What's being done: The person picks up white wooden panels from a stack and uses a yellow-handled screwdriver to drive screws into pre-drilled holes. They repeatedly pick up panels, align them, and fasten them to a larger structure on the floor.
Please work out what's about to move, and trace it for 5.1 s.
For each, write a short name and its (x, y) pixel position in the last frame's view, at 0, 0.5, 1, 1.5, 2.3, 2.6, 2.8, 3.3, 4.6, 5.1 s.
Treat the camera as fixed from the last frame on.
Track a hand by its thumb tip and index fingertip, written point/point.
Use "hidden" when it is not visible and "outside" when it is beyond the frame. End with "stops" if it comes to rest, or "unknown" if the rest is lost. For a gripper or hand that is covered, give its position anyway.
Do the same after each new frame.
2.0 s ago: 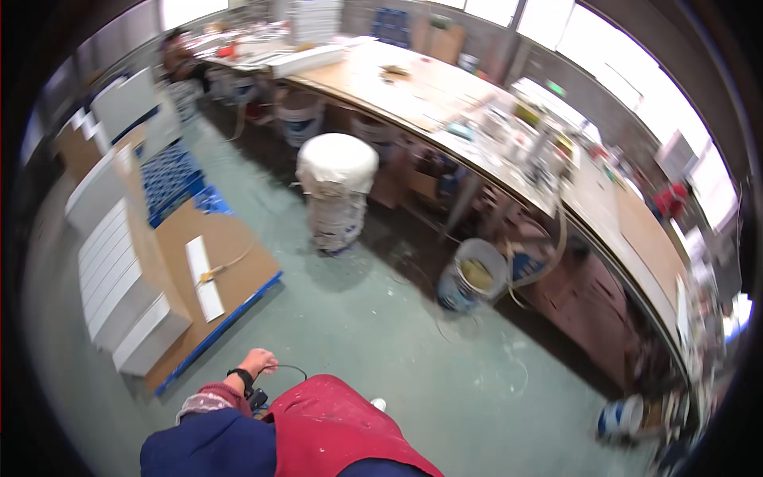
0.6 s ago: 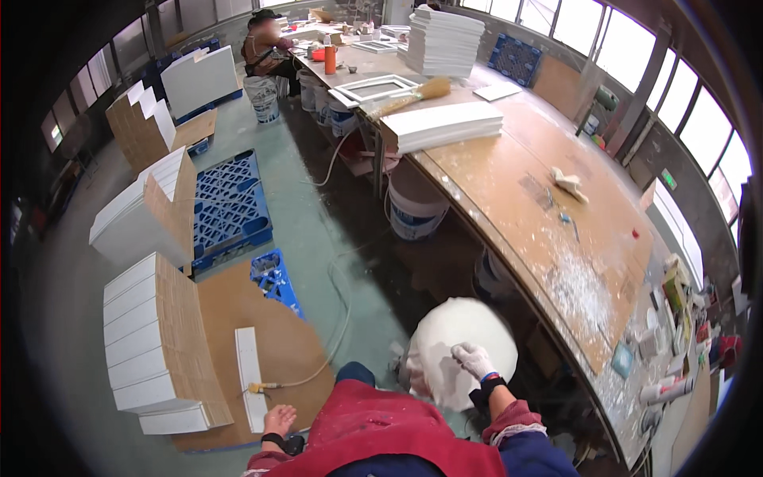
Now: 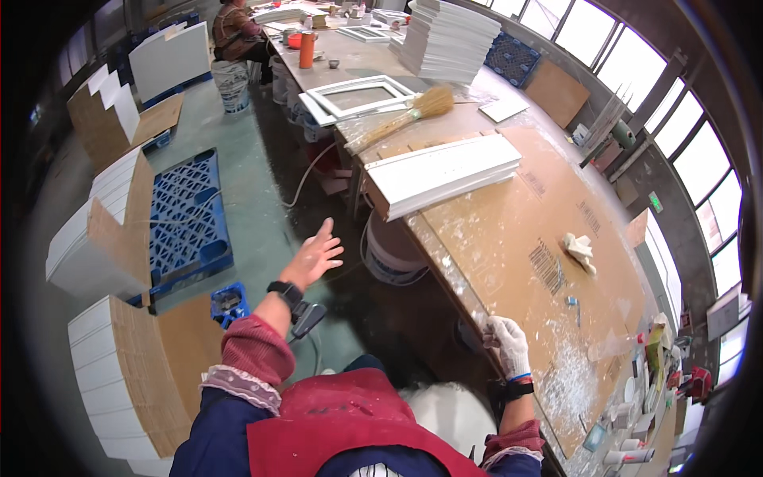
bundle of white panels: (444, 174) (435, 180) (424, 199) (407, 220) (343, 282) (295, 381) (287, 440) outside outside outside
left hand: (321, 223)/(327, 236) (385, 180)/(367, 192) (384, 184)/(370, 188) (341, 207)/(338, 212) (267, 312)/(270, 314) (254, 471)/(247, 453) outside outside outside outside
right hand: (496, 319)/(490, 319) (523, 159)/(526, 158) (469, 151)/(470, 156) (484, 159)/(482, 167) (455, 167)/(452, 177) (307, 225)/(312, 230) (217, 310)/(228, 311) outside unknown

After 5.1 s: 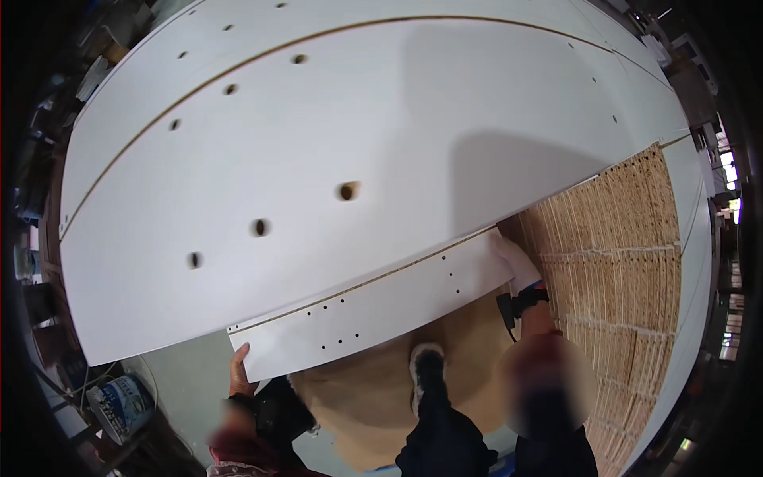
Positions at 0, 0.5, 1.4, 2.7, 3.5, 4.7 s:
bundle of white panels: (372, 308) (383, 289) (389, 281) (388, 286) (375, 279) (360, 288)
left hand: (243, 345)/(252, 337) (240, 333)/(251, 327) (245, 328)/(256, 321) (239, 338)/(253, 326) (242, 335)/(262, 324) (248, 315)/(260, 295)
right hand: (493, 238)/(482, 237) (510, 243)/(502, 225) (474, 274)/(470, 271) (466, 277)/(467, 280) (475, 261)/(479, 268) (355, 322)/(358, 329)

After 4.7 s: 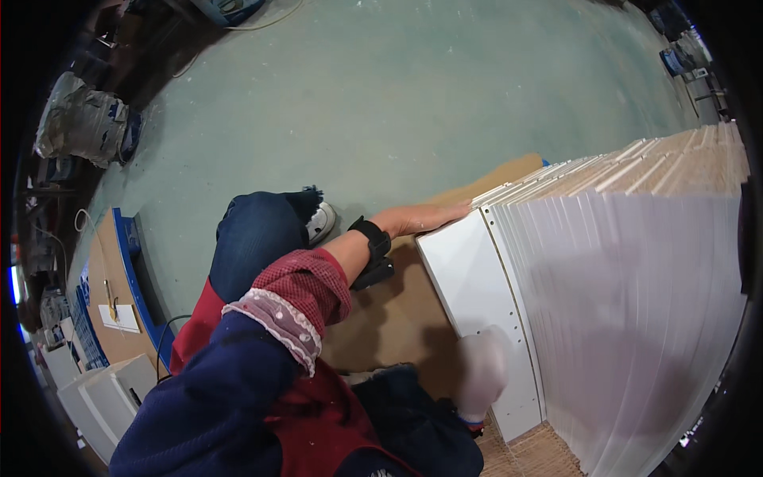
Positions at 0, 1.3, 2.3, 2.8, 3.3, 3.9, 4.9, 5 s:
bundle of white panels: (483, 316) (462, 320) (488, 356) stops
left hand: (473, 209)/(471, 207) (289, 238)/(296, 248) (221, 187)/(228, 201) (150, 166)/(148, 196) (125, 216)/(127, 187) (128, 377)/(119, 362) (118, 397)/(117, 387) (117, 369)/(114, 360)
right hand: (483, 343)/(473, 344) (451, 206)/(450, 213) (311, 220)/(313, 217) (192, 356)/(199, 354) (86, 306)/(89, 304) (64, 241)/(69, 238) (101, 315)/(101, 311) (126, 306)/(126, 302)

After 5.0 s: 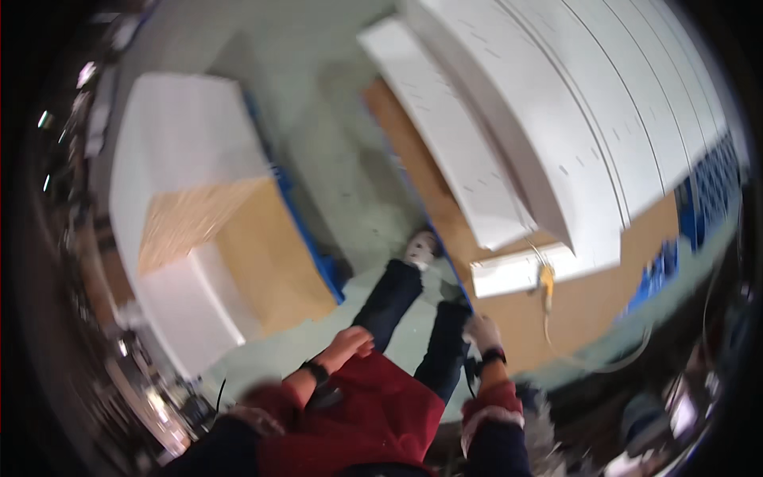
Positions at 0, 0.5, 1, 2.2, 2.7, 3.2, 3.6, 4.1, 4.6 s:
yellow-handled air gun with hose: (546, 278) (546, 278) (546, 278) (513, 354) (489, 392) (444, 465) (464, 471) (516, 461) (493, 454)
white drilled panel: (542, 267) (555, 260) (620, 244) stops
white drilled panel: (447, 131) (447, 131) (447, 131) (424, 145) (401, 141) (364, 332) (402, 399) (449, 366) (443, 354)
left hand: (368, 332)/(370, 340) (356, 332)/(358, 338) (397, 321)/(395, 327) (479, 224)/(474, 220) (406, 246)/(411, 228) (294, 426)/(317, 393) (324, 475)/(342, 449) (363, 434)/(381, 416) (421, 398)/(431, 383)
right hand: (470, 318)/(469, 321) (471, 278)/(479, 281) (582, 292)/(594, 291) (506, 375)/(503, 357) (475, 408)/(470, 382) (451, 467)/(460, 443) (486, 471)/(501, 457) (505, 464)/(515, 457) (481, 456)/(489, 452)

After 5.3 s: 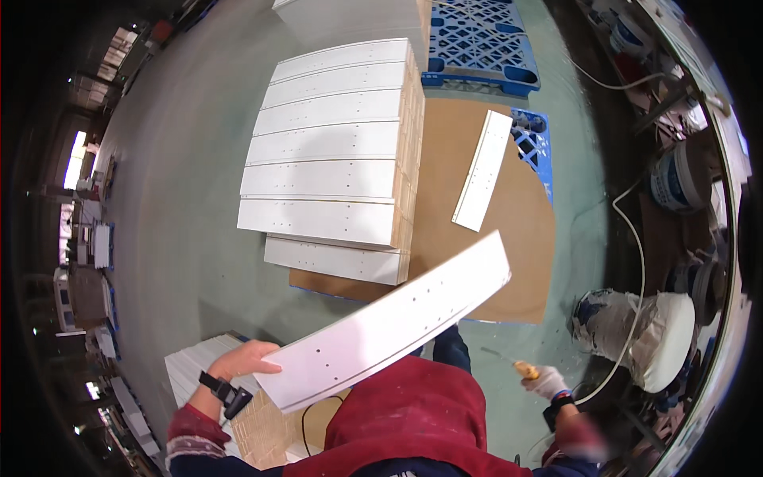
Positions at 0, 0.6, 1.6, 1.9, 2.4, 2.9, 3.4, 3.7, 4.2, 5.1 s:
yellow-handled air gun with hose: (525, 370) (469, 345) (475, 359) (482, 357) (487, 332) (451, 324) (480, 377) (495, 381) (526, 370) (481, 361)
white drilled panel: (393, 324) (350, 186) (367, 220) stops
white drilled panel: (331, 259) (331, 259) (317, 264) (323, 272) (323, 283) (374, 379) (393, 393) (392, 374) (415, 376) (347, 191)
left hand: (284, 368)/(287, 360) (359, 242)/(366, 239) (382, 277)/(381, 284) (370, 290)/(369, 287) (351, 309)/(346, 305) (346, 452)/(350, 443) (364, 432)/(382, 430) (379, 415)/(387, 418) (373, 440)/(377, 429) (359, 244)/(367, 243)
right hand: (524, 382)/(527, 374) (471, 350)/(475, 346) (478, 364)/(482, 362) (482, 360)/(485, 356) (487, 338)/(482, 331) (454, 335)/(452, 326) (476, 404)/(471, 392) (496, 389)/(493, 378) (528, 379)/(529, 370) (483, 366)/(488, 361)

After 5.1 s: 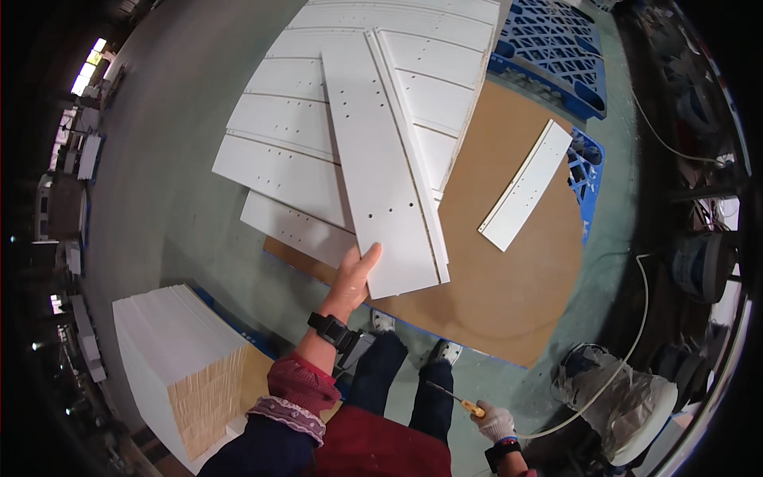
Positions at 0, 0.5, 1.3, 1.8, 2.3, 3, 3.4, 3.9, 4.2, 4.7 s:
yellow-handled air gun with hose: (472, 409) (469, 405) (484, 396) (469, 423) (498, 456) (547, 432) (505, 429) (488, 415) (485, 415) (478, 423)
white drilled panel: (381, 161) (395, 196) stops
white drilled panel: (300, 230) (300, 230) (302, 299) (433, 433) (481, 403) (478, 414) (505, 336) (397, 179) stops
left hand: (378, 246)/(386, 243) (367, 282)/(370, 291) (309, 353)/(309, 340) outside/(344, 468) (392, 432)/(406, 434) (394, 458)/(402, 439) (374, 443)/(392, 406) (378, 267)/(382, 249) (358, 268)/(354, 263) (389, 284)/(394, 286)
right hand: (474, 415)/(479, 411) (470, 411)/(475, 405) (480, 401)/(478, 389) (496, 399)/(502, 393) (504, 450)/(503, 441) (542, 438)/(548, 429) (500, 435)/(508, 429) (483, 422)/(490, 417) (480, 420)/(487, 415) (473, 425)/(480, 419)

